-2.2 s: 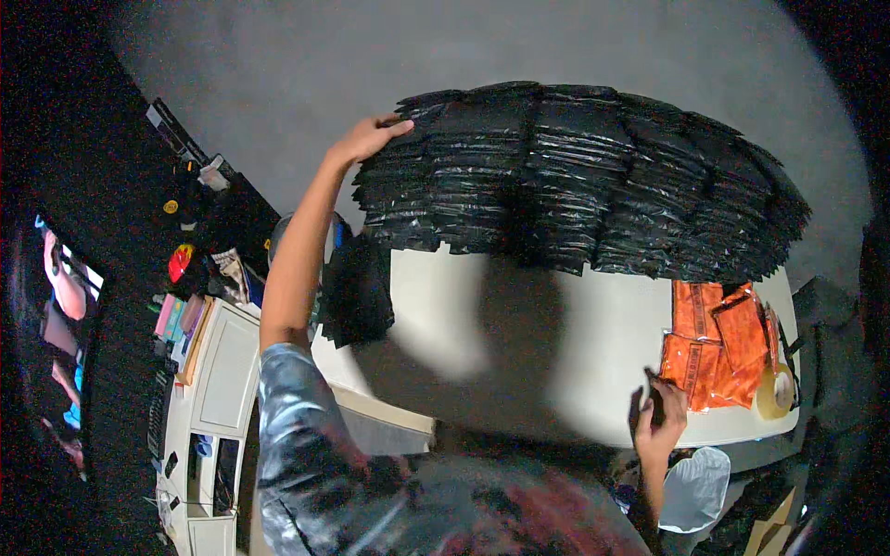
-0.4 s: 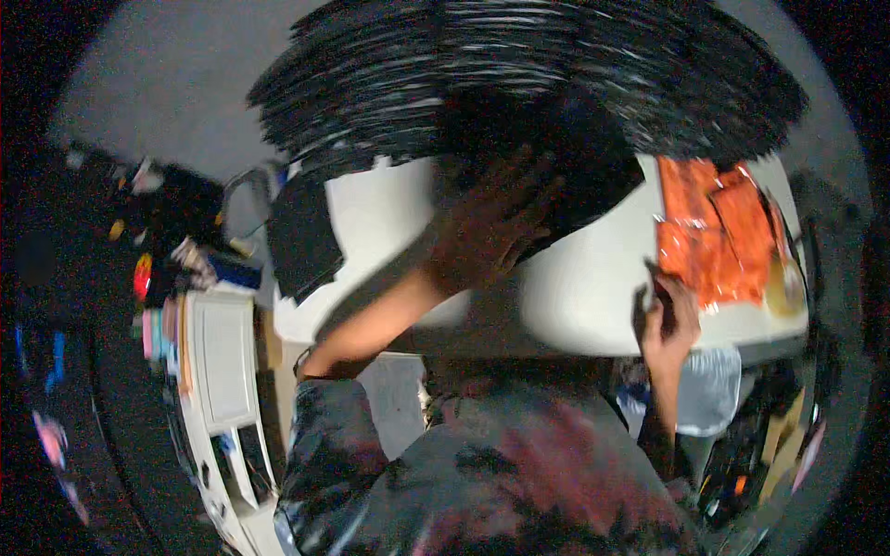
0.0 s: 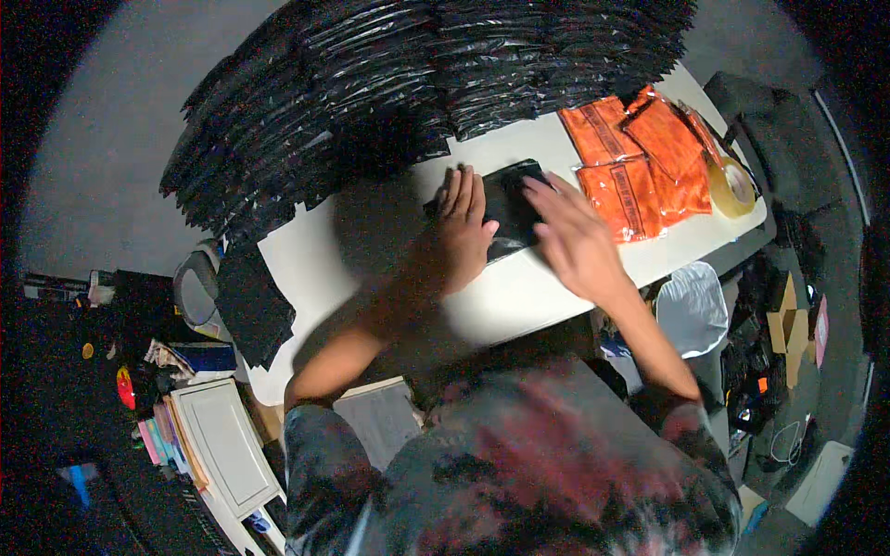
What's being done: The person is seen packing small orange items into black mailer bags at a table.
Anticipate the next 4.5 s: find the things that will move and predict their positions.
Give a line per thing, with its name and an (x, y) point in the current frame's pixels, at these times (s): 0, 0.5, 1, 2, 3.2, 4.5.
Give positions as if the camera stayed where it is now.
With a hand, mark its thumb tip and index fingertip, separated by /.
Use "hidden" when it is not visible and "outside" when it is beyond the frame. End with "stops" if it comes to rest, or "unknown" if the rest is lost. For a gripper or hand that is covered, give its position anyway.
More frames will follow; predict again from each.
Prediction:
black mailer bag: (498, 213) (493, 211) (470, 215) (443, 222) (443, 222) (480, 224)
orange item in clear wrapper: (620, 199) (620, 199) (615, 207) (569, 220) (586, 229) (596, 229)
left hand: (496, 229)/(482, 180) (500, 231)/(472, 183) (477, 233)/(457, 176) (548, 299)/(563, 264) (558, 231)/(552, 195) (507, 219)/(507, 206)
right hand: (541, 229)/(534, 193) (490, 226)/(484, 180) (595, 213)/(606, 184) (558, 251)/(551, 197) (606, 235)/(611, 200) (622, 251)/(626, 229)

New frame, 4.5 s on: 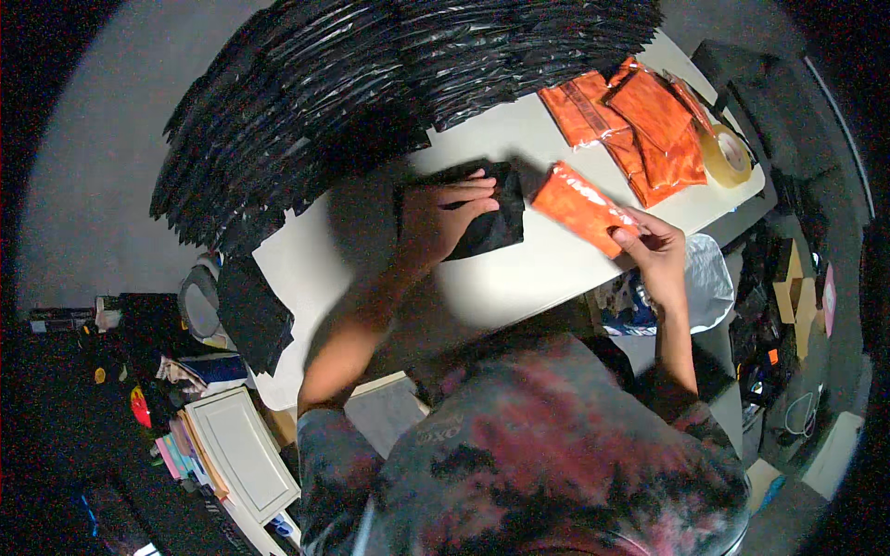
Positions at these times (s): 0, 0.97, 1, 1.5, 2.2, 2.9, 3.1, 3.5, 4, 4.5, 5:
black mailer bag: (466, 214) (480, 189) (480, 189) (501, 174) (498, 198) (519, 186) (519, 191) (519, 154) (511, 183) (501, 192) (488, 213)
orange item in clear wrapper: (585, 210) (570, 221) (572, 222) (574, 218) (563, 213) (552, 139) (545, 131) (533, 94) (524, 140) (520, 149) (492, 120)
left hand: (493, 207)/(492, 194) (550, 196)/(549, 189) (542, 191)/(541, 185) (561, 181)/(561, 178) (543, 200)/(546, 171) (548, 169)/(530, 140) (548, 175)/(534, 144) (536, 133)/(513, 101) (499, 176)/(491, 145) (470, 166)/(468, 156) (436, 122)/(442, 110)
right hand: (615, 230)/(618, 207) (586, 234)/(594, 211) (587, 233)/(595, 211) (568, 238)/(578, 205) (573, 195)/(577, 169) (565, 142)/(564, 111) (559, 132)/(553, 106) (551, 144)/(572, 110) (558, 180)/(566, 170) (556, 190)/(567, 171) (558, 144)/(561, 135)

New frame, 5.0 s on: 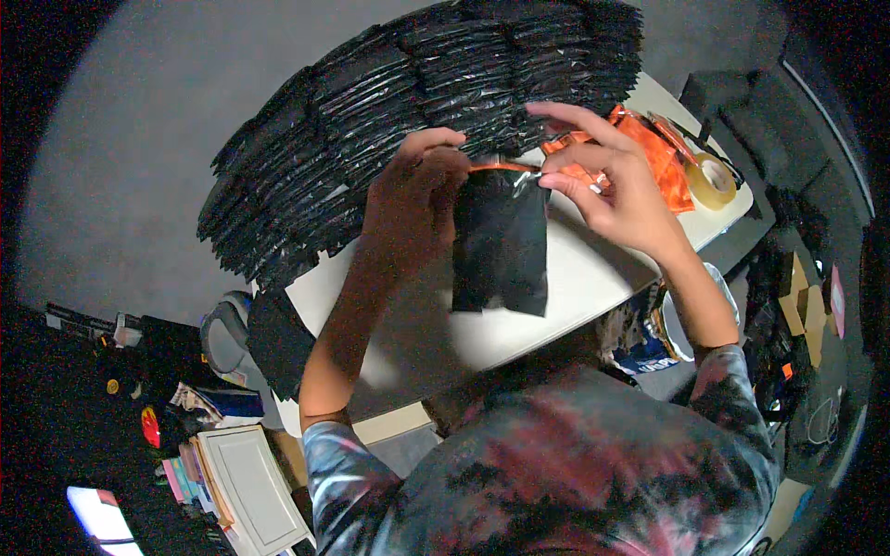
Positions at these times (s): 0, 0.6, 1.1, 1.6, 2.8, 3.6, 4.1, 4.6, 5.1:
black mailer bag: (501, 239) (497, 223) (528, 244) (522, 256) (526, 195) (479, 207) (497, 203) (499, 228) (507, 259)
left hand: (458, 170)/(463, 159) (458, 177)/(459, 167) (476, 180)/(475, 164) (501, 272)/(497, 235) (502, 266)/(470, 214) (500, 261)/(444, 198) (488, 205)/(451, 172) (479, 200)/(458, 188) (470, 228)/(459, 211)
right hand: (552, 181)/(554, 175) (544, 208)/(551, 198) (555, 195)/(554, 187) (510, 271)/(512, 228) (531, 169)/(543, 157) (497, 180)/(501, 167) (521, 197)/(533, 189) (536, 215)/(536, 220) (528, 208)/(539, 209)

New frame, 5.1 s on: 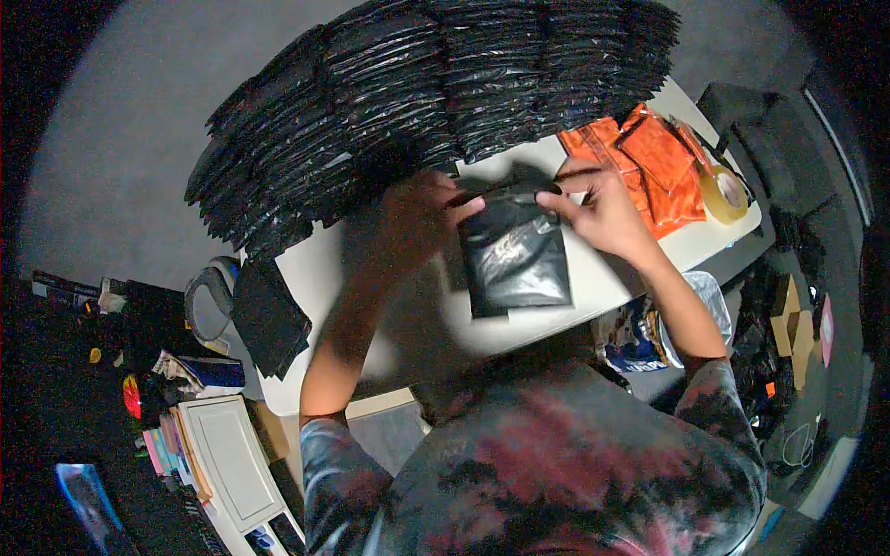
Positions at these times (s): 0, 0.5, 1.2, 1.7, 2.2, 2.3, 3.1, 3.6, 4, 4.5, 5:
black mailer bag: (515, 250) (515, 247) (507, 195) (496, 213) (501, 207) (504, 244) (504, 206) (513, 253) (507, 243) (516, 254) (517, 256)
left hand: (478, 213)/(468, 194) (485, 206)/(459, 200) (478, 209)/(472, 201) (478, 224)/(469, 213) (442, 246)/(468, 228) (447, 282)/(472, 258) (470, 210)/(456, 192) (467, 213)/(453, 201) (471, 283)/(487, 275) (477, 310)/(489, 286) (480, 313)/(492, 292)
right hand: (543, 200)/(553, 202) (557, 191)/(562, 193) (545, 201)/(534, 188) (533, 208)/(535, 202) (545, 230)/(566, 225) (550, 270)/(580, 264) (539, 195)/(564, 191) (545, 208)/(573, 209) (556, 281)/(555, 269) (486, 254)/(463, 221) (499, 264)/(483, 221)

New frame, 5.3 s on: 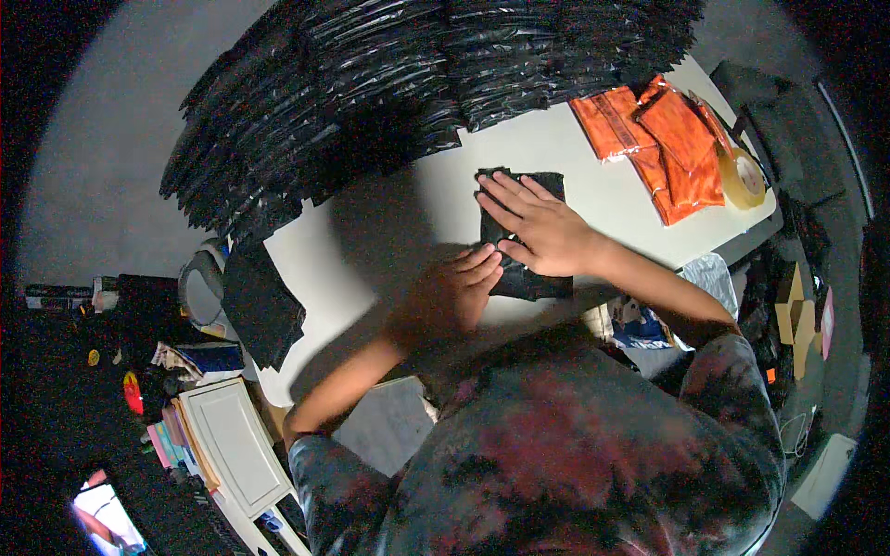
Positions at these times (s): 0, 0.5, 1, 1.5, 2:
black mailer bag: (524, 234) (528, 202) (532, 171) (521, 163) (522, 194)
left hand: (490, 293)/(495, 274) (490, 230)/(481, 225) (513, 188)/(484, 206) (478, 170)/(469, 156) (483, 208)/(470, 196)
right hand: (505, 245)/(484, 199) (571, 221)/(539, 184) (568, 179)/(565, 161) (554, 163)/(553, 167) (584, 213)/(567, 195)

